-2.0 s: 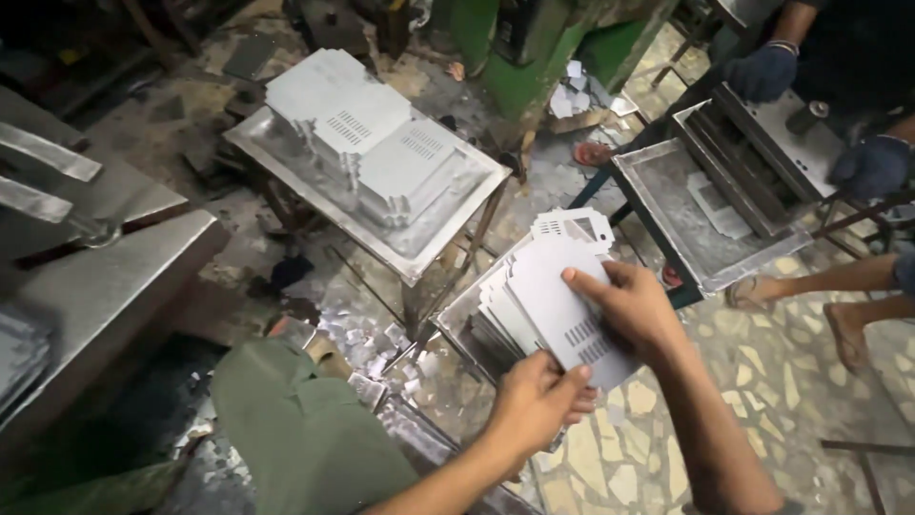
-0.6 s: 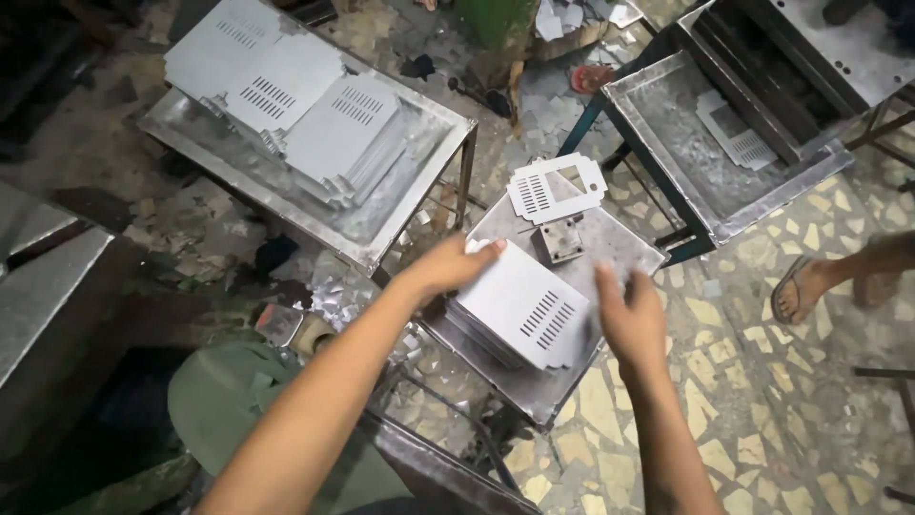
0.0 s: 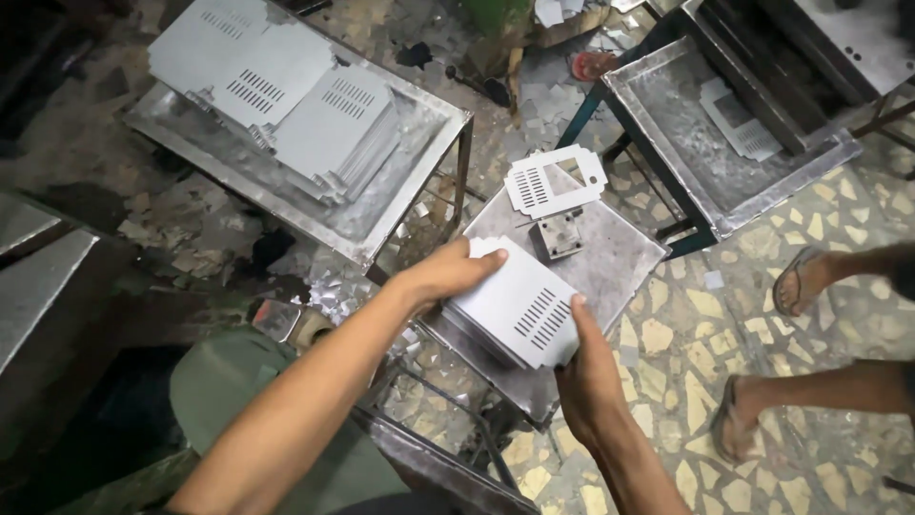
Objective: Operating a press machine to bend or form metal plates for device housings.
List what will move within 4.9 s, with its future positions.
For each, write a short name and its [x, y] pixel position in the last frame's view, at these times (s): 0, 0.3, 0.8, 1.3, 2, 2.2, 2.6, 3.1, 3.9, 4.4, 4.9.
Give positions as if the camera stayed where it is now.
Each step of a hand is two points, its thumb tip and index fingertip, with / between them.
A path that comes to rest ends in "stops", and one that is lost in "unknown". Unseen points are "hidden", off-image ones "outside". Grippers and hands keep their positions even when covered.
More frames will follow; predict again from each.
stack of notched grey vented plates: [518, 303] [517, 295] [520, 298] [516, 283] hidden hidden hidden hidden hidden hidden hidden
left hand: [499, 259]/[471, 255] [446, 220]/[424, 241] [516, 249]/[511, 287] [498, 296]/[509, 299] outside outside [19, 345]/[13, 352] outside outside outside outside
right hand: [579, 301]/[542, 298] [571, 240]/[590, 232] [503, 248]/[518, 254] [510, 233]/[521, 229] [349, 365]/[337, 356] [267, 389]/[256, 385] [81, 441]/[113, 449] outside/[90, 432] outside outside outside

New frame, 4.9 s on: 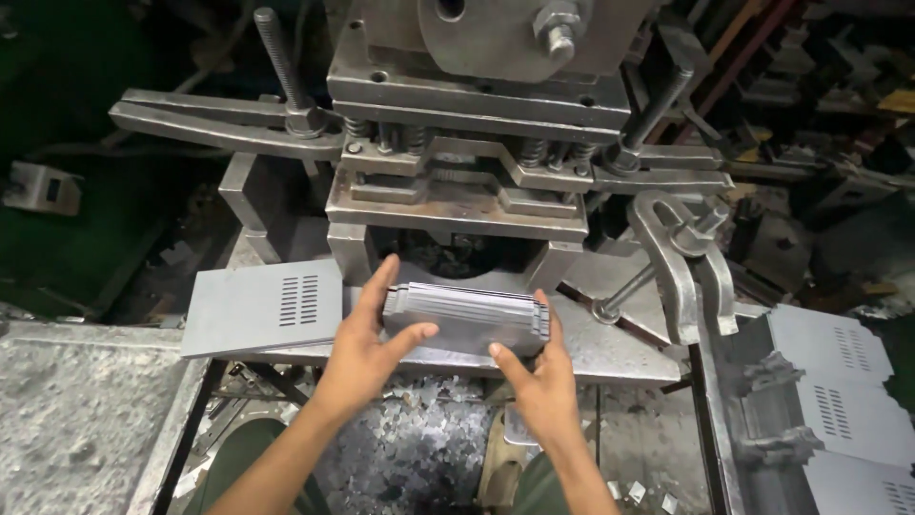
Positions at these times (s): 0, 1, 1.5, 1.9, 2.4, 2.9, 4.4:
stack of notched grey vented plates: [466, 318] [434, 322] [402, 310] [434, 338] outside outside outside
left hand: [429, 335]/[392, 264] [389, 325]/[371, 287] [335, 310]/[328, 282] [330, 317]/[335, 287] [691, 505]/[657, 513] outside outside
right hand: [495, 354]/[536, 294] [456, 350]/[482, 280] [500, 365]/[511, 305] [550, 386]/[571, 395] outside outside outside

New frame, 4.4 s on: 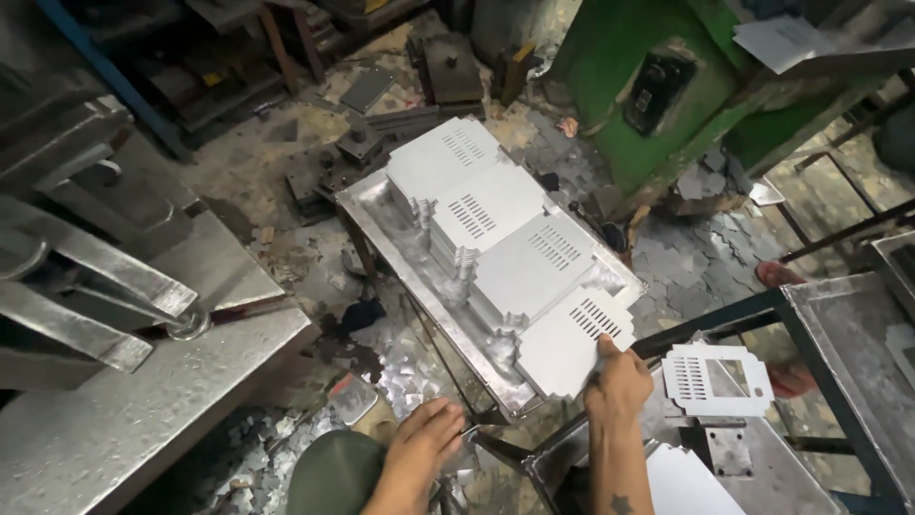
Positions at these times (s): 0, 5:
left hand: [449, 416]/[453, 402] outside
right hand: [611, 341]/[614, 341] [251, 445]/[243, 440]

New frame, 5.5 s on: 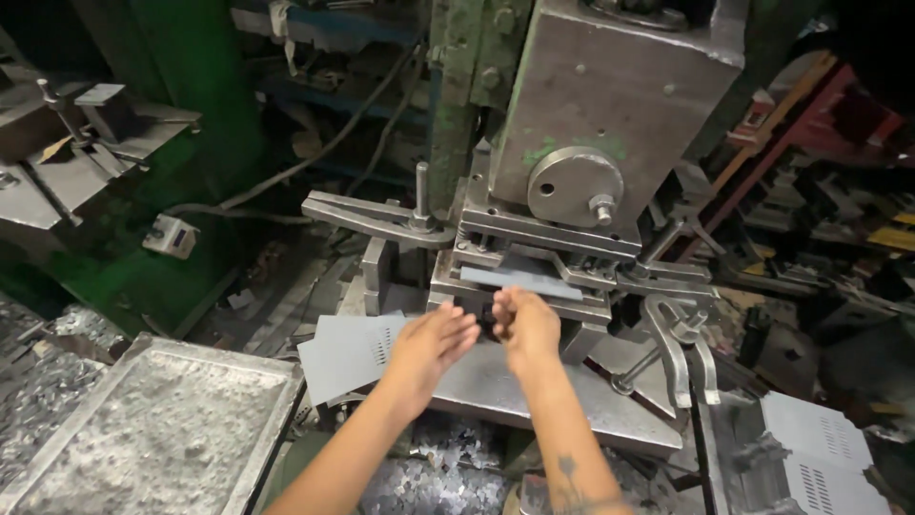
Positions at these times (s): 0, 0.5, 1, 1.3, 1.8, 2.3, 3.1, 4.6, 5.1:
grey vented metal plate: [520, 283] [530, 267] [522, 271] [525, 268] [521, 269] [520, 268] [522, 271] [524, 279] [524, 271]
left hand: [450, 301]/[460, 310] [353, 389]/[370, 387] [408, 402]/[421, 407] [388, 400]/[403, 408] [398, 411]/[412, 413] [371, 429]/[386, 430] [376, 429]/[390, 431] [440, 353]/[455, 359] [429, 397]/[443, 394]

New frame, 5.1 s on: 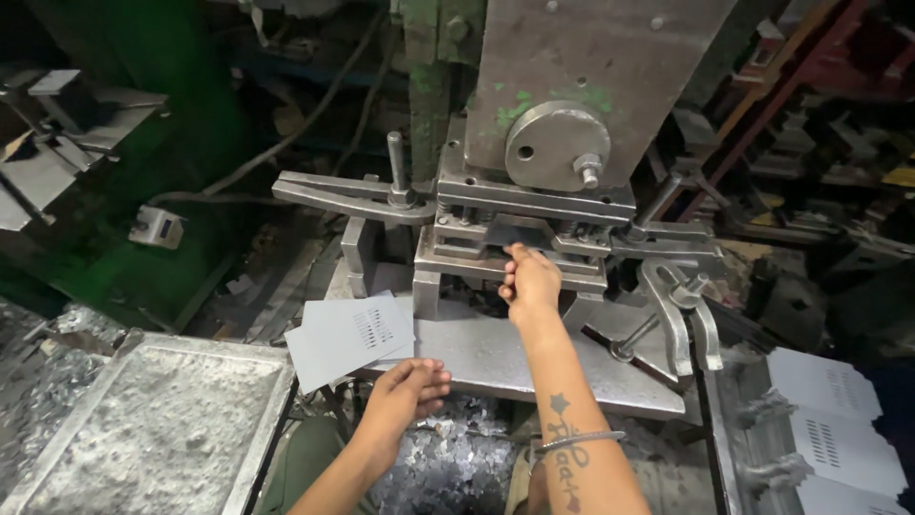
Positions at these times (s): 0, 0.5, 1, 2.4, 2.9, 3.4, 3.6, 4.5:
grey vented metal plate: [520, 236] [519, 238] [511, 261] [497, 356] stops
grey vented metal plate: [343, 348] [343, 348] [343, 348] [343, 348] [343, 348] [343, 348] [347, 339] [517, 268]
left hand: [425, 371]/[441, 367] [404, 388]/[420, 385] [376, 424]/[389, 420] [373, 444]/[383, 442] [371, 448]/[382, 448] [286, 400]/[320, 399] [308, 373]/[321, 376] [453, 282]/[462, 284]
right hand: [521, 245]/[511, 248] [520, 246]/[510, 247] [521, 279]/[514, 284] unknown

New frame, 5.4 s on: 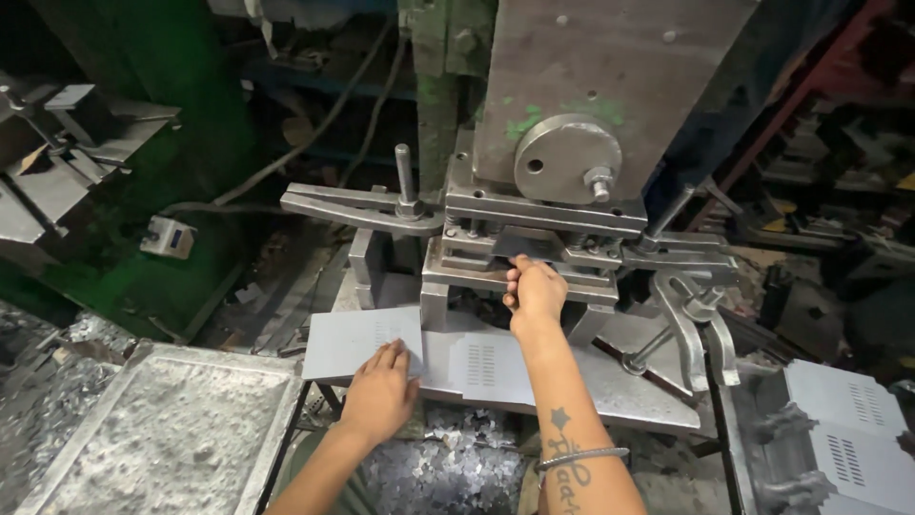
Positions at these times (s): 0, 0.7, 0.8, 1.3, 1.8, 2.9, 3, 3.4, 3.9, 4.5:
grey vented metal plate: [529, 249] [529, 253] [530, 251] [507, 306] [506, 348] [528, 251] stops
left hand: [413, 384]/[401, 351] [413, 387]/[401, 352] [413, 389]/[402, 352] [415, 365]/[407, 345] [440, 335]/[447, 336] [417, 342]/[427, 338] [410, 345]/[419, 340] [423, 344]/[433, 339] [418, 352]/[427, 347] [399, 363]/[407, 359]
right hand: [525, 258]/[517, 261] [526, 260]/[516, 262] [525, 262]/[516, 262] [545, 325]/[540, 339] [564, 353]/[549, 360] [523, 261]/[514, 261] [522, 259]/[514, 260] [523, 257]/[514, 257] [531, 261]/[522, 261] [533, 262]/[526, 259]

